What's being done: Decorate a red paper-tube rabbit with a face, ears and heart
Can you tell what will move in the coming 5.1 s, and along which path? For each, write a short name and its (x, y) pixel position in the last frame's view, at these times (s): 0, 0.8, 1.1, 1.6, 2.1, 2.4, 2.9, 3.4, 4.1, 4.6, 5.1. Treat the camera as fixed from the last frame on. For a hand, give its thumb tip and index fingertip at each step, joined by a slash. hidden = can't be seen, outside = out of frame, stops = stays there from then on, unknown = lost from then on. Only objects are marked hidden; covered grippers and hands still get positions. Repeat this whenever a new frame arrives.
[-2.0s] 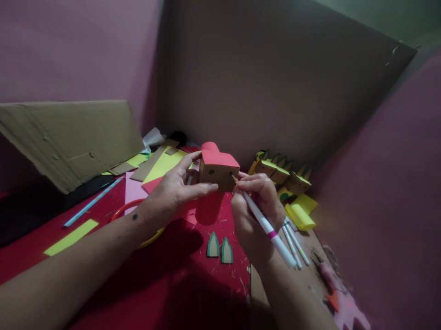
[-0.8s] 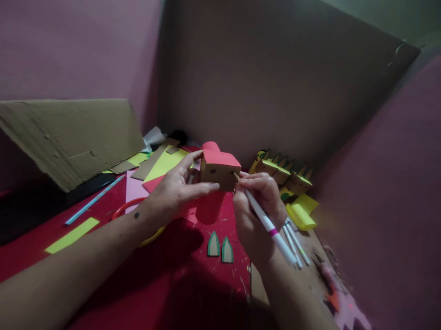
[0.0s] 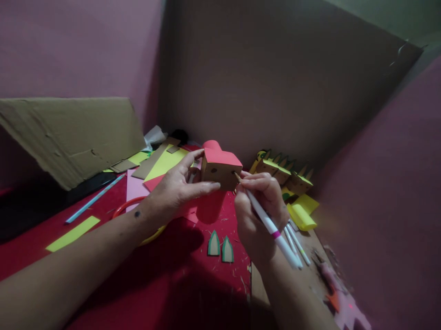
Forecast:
white marker with magenta band: (268, 223) (267, 223) (266, 222) (264, 222) (270, 221) (269, 221) (269, 221) (270, 221) (265, 220) (265, 220) (256, 234)
right hand: (241, 191)/(241, 192) (240, 191)/(239, 192) (239, 191)/(239, 192) (237, 191)/(237, 193) (241, 188)/(241, 191) (240, 189)/(242, 191) (241, 189)/(242, 192) (240, 189)/(242, 193) (238, 190)/(239, 192) (240, 190)/(239, 191) (234, 192)/(230, 198)

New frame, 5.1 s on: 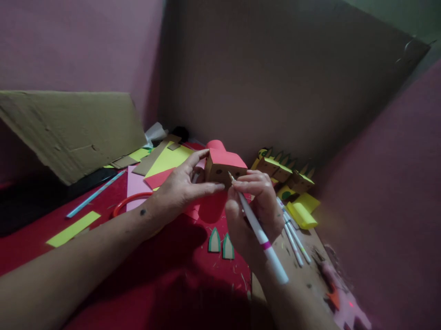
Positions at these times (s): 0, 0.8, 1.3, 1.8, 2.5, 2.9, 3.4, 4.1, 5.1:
white marker with magenta band: (258, 230) (253, 225) (255, 224) (253, 224) (251, 225) (250, 224) (251, 225) (254, 225) (256, 222)
left hand: (227, 184)/(217, 152) (224, 192)/(218, 153) stops
right hand: (236, 188)/(233, 194) (231, 189)/(226, 192) (232, 189)/(228, 192) (232, 189)/(227, 192) (228, 189)/(224, 193) (229, 188)/(223, 194) (228, 190)/(222, 195) (230, 193)/(225, 196) (231, 188)/(227, 191)

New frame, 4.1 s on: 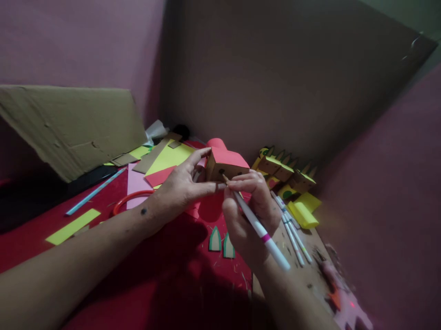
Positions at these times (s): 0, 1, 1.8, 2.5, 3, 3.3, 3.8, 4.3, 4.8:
white marker with magenta band: (257, 225) (259, 222) (286, 211) (276, 213) (282, 213) (281, 212) (281, 213) (282, 214) (278, 213)
left hand: (226, 191)/(221, 152) (228, 190)/(221, 151) (230, 183)/(220, 149) (228, 183)/(219, 149) (229, 183)/(220, 149) (228, 180)/(218, 149) stops
right hand: (232, 191)/(227, 194) (233, 187)/(229, 189) (250, 179)/(253, 186) (244, 181)/(246, 186) (247, 180)/(251, 187) (248, 180)/(251, 187) (247, 184)/(250, 188) stops

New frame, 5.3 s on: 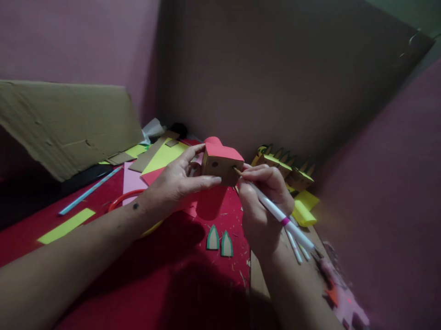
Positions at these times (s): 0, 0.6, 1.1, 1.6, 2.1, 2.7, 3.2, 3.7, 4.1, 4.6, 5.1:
red paper-tube rabbit with cardboard box head: (218, 171) (219, 171) (219, 171) (219, 171) (219, 171) (219, 171) (219, 172) (220, 175) (235, 189) (241, 191) (239, 190)
white marker with magenta band: (274, 210) (275, 210) (277, 210) (279, 209) (278, 210) (277, 209) (302, 220) (399, 215) (313, 227) (307, 235) (311, 244)
left hand: (225, 177)/(215, 147) (226, 177)/(215, 147) (226, 176)/(215, 147) (226, 178)/(217, 147) (227, 177)/(217, 147) (225, 177)/(215, 147) (226, 179)/(216, 148) (222, 179)/(217, 154) (235, 193)/(230, 162) (238, 205)/(233, 167) (220, 191)/(215, 172)
right hand: (241, 181)/(243, 185) (242, 180)/(244, 185) (242, 183)/(245, 186) (246, 179)/(248, 185) (244, 183)/(247, 187) (243, 182)/(245, 186) (261, 177)/(266, 181) (366, 147)/(345, 148) (293, 192)/(287, 189) (293, 208)/(290, 199) (284, 219)/(286, 218)

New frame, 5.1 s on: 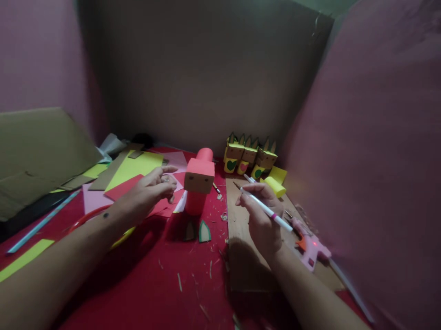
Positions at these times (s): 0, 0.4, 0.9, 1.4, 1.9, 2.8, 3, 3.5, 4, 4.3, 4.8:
red paper-tube rabbit with cardboard box head: (199, 181) (199, 181) (199, 181) (199, 181) (201, 181) (202, 183) (200, 177) (201, 183) (203, 188) stops
white marker with magenta band: (264, 207) (261, 206) (246, 205) (250, 201) (245, 200) (244, 202) (249, 203) (254, 231) stops
left hand: (182, 186)/(178, 171) (183, 216)/(188, 208) (206, 230)/(197, 223) (177, 197)/(181, 196) (198, 199)/(201, 156) (202, 202)/(203, 168) (203, 193)/(196, 160) (205, 191)/(200, 166) (204, 196)/(201, 169) stops
right hand: (240, 194)/(242, 192) (238, 197)/(240, 202) (230, 201)/(239, 206) (233, 191)/(230, 195) (223, 197)/(227, 181) (219, 205)/(225, 181) (227, 199)/(230, 180) (232, 214)/(229, 203) (229, 215)/(228, 206) stops

